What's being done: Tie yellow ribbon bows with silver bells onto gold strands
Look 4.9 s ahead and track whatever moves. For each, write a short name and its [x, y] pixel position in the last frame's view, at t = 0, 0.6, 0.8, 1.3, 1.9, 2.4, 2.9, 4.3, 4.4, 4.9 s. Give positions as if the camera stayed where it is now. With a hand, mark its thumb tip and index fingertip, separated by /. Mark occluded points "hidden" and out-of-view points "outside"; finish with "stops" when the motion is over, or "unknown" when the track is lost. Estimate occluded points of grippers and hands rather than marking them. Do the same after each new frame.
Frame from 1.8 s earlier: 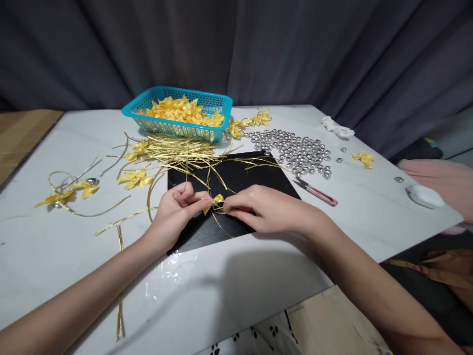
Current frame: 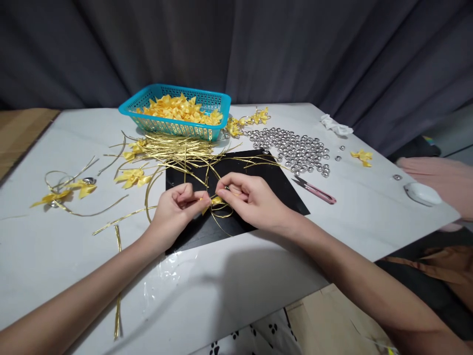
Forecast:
gold strand: [220, 215] [214, 212] [213, 213] [218, 214] [217, 213] [218, 210] [217, 188] [230, 185] stops
left hand: [212, 199]/[179, 203] [209, 198]/[178, 202] [208, 199]/[176, 203] [208, 199]/[177, 205] [209, 202]/[178, 209] [210, 205]/[180, 211] [209, 206]/[180, 211] [219, 209]/[203, 206] [218, 208]/[202, 206] [217, 205]/[218, 201]
right hand: [220, 192]/[220, 198] [218, 214]/[219, 222] [217, 217]/[216, 224] [206, 198]/[211, 199] [211, 182]/[215, 188] [216, 176]/[213, 182] [239, 122]/[234, 131] [259, 135]/[259, 135] [261, 135]/[260, 134] [263, 136]/[263, 133]

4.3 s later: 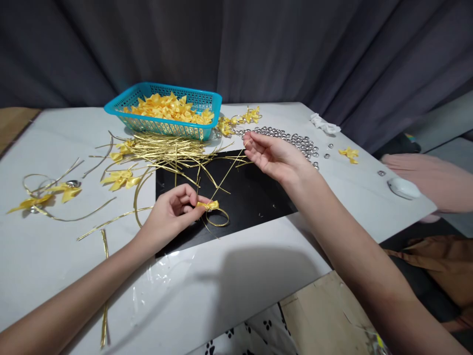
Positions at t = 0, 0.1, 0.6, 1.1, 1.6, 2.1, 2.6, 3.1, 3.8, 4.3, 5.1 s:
yellow ribbon bow with silver bell: [209, 206] [207, 206] [204, 206] [204, 210] [206, 200] [204, 195] [204, 193] [204, 196] [205, 194] [208, 192] [202, 197]
gold strand: [221, 184] [220, 185] [219, 185] [219, 188] [223, 180] [208, 206] [220, 177] [222, 175] [220, 207] [225, 190] [238, 211]
left hand: [209, 208]/[194, 206] [209, 208]/[193, 207] [208, 205]/[210, 201] [211, 206]/[210, 206] [208, 197]/[204, 195] [207, 189]/[200, 190] [207, 191]/[202, 190] [212, 200]/[207, 190] [211, 200]/[208, 188] [209, 196]/[202, 192] [200, 196]/[201, 198]
right hand: [250, 134]/[248, 134] [251, 134]/[250, 133] [253, 135]/[253, 132] [255, 138]/[254, 130] [260, 123]/[255, 120] [204, 178]/[201, 183] [247, 132]/[246, 134] [268, 116]/[260, 104] [219, 184]/[217, 176] [235, 185]/[237, 193] [298, 219]/[293, 224]

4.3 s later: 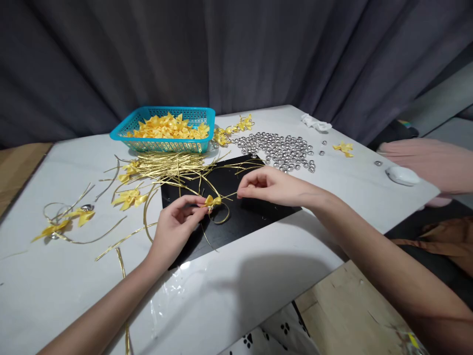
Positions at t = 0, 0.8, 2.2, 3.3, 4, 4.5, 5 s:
yellow ribbon bow with silver bell: [211, 202] [206, 208] [205, 201] [202, 202] [202, 202] [201, 203] [193, 197]
gold strand: [226, 198] [240, 217] [219, 206] [207, 225] [202, 229] [204, 228] [205, 209]
left hand: [212, 206]/[206, 202] [204, 207]/[205, 208] [203, 198]/[207, 201] [202, 202]/[201, 203] [200, 199]/[199, 202] [203, 200]/[200, 201] [193, 193]/[192, 198]
right hand: [235, 193]/[239, 200] [295, 219]/[293, 224] [230, 170]/[232, 184] [195, 201]/[206, 209] [197, 200]/[207, 211] [192, 207]/[205, 210] [206, 221]/[211, 222]

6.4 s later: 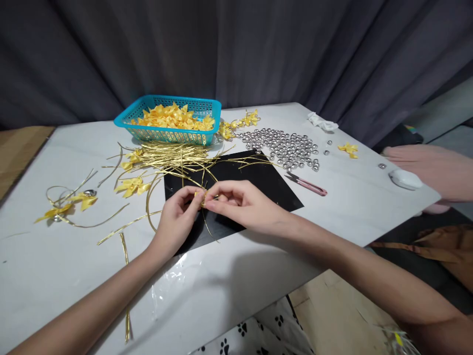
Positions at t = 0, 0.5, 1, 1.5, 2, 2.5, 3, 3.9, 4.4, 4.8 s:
yellow ribbon bow with silver bell: [201, 197] [212, 197] [208, 198] [208, 200] [209, 199] [208, 197] [209, 197] [211, 198] [214, 204] [219, 206]
gold strand: [210, 199] [221, 207] [214, 206] [219, 203] [220, 197] [217, 190] [220, 194] [217, 209] [222, 213] [223, 214]
left hand: [208, 192]/[206, 197] [212, 194]/[210, 199] [210, 191]/[207, 198] [214, 192]/[209, 201] [211, 195]/[211, 201] [212, 192]/[211, 196] [206, 191]/[205, 196] [210, 192]/[207, 197] [215, 200]/[214, 203] [216, 200]/[216, 206]
right hand: [205, 204]/[208, 209] [204, 182]/[206, 184] [215, 199]/[216, 204] [209, 209]/[208, 201] [218, 209]/[206, 204] [215, 204]/[208, 203] [216, 207]/[219, 216] [218, 215]/[220, 220] [210, 194]/[210, 198] [205, 182]/[210, 186]

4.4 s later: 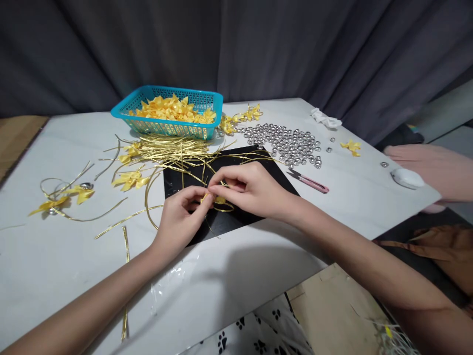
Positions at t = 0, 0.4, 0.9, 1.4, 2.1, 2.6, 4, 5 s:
yellow ribbon bow with silver bell: [216, 199] [220, 202] [212, 195] [211, 195] [210, 192] [210, 191] [213, 193] [209, 191]
gold strand: [224, 208] [225, 210] [219, 198] hidden hidden [217, 193] [219, 196] [220, 187]
left hand: [217, 195]/[216, 198] [217, 195]/[217, 201] [214, 189]/[210, 194] [215, 189]/[213, 195] [213, 186]/[213, 191] [212, 184]/[208, 189] stops
right hand: [211, 188]/[212, 193] [206, 176]/[211, 181] [216, 204]/[213, 206] [218, 202]/[216, 204] [216, 199]/[215, 200] [220, 206]/[217, 206] [207, 165]/[208, 171] [213, 126]/[214, 131]

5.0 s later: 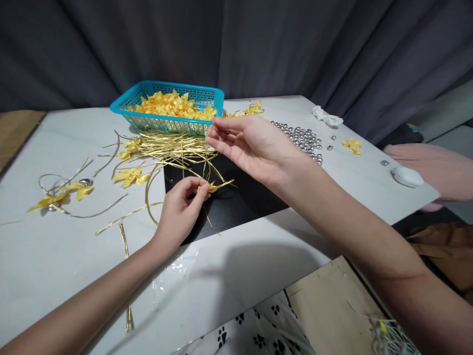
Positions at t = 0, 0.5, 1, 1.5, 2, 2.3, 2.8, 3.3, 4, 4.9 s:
gold strand: [222, 184] [219, 179] [212, 179] [210, 180] [210, 178] [209, 180] [209, 181] [210, 180] [209, 180] hidden
left hand: [212, 184]/[210, 189] [210, 181]/[206, 187] [210, 183]/[209, 186] [215, 189]/[209, 185] [216, 189]/[208, 184] [216, 190]/[204, 184] [208, 191]/[204, 181] [213, 189]/[204, 182] [215, 191]/[205, 185] [213, 195]/[215, 194]
right hand: [215, 122]/[216, 128] [228, 176]/[228, 171] [210, 189]/[211, 192] [216, 185]/[217, 190] [217, 184]/[218, 190] [218, 186]/[218, 191] [214, 190]/[216, 194] [208, 194]/[216, 192] [218, 191]/[218, 196] [217, 188]/[222, 191]

